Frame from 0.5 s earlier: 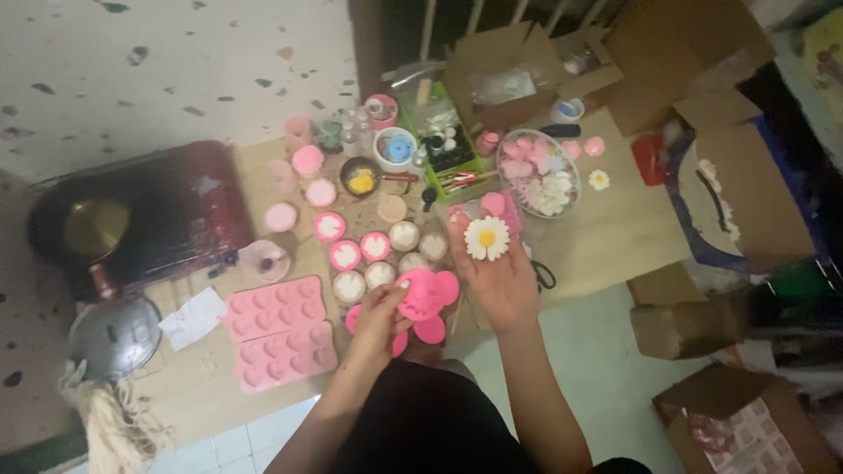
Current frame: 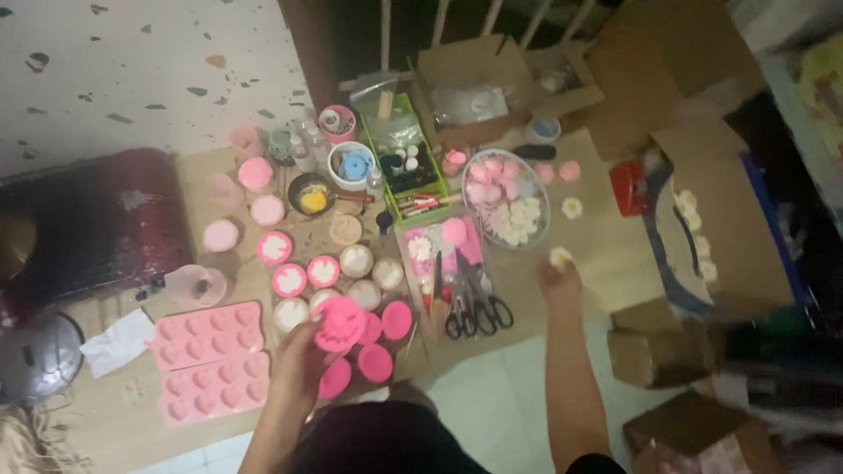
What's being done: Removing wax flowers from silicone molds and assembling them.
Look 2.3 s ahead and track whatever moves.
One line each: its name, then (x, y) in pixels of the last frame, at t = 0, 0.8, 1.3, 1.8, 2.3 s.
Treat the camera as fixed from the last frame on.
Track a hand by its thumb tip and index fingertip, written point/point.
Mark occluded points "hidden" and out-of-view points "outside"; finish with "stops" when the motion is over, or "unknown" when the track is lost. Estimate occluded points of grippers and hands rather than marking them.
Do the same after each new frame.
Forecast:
round pink silicone mold: (339, 323) (289, 350) outside outside (104, 472)
white wax daisy with yellow center: (561, 258) (600, 215) hidden hidden hidden
left hand: (314, 323)/(327, 315) (264, 364)/(271, 352) outside outside outside/(92, 469)
right hand: (571, 260)/(559, 255) (521, 210)/(519, 207) (391, 262)/(385, 260) (206, 370)/(202, 371) (174, 374)/(196, 367)

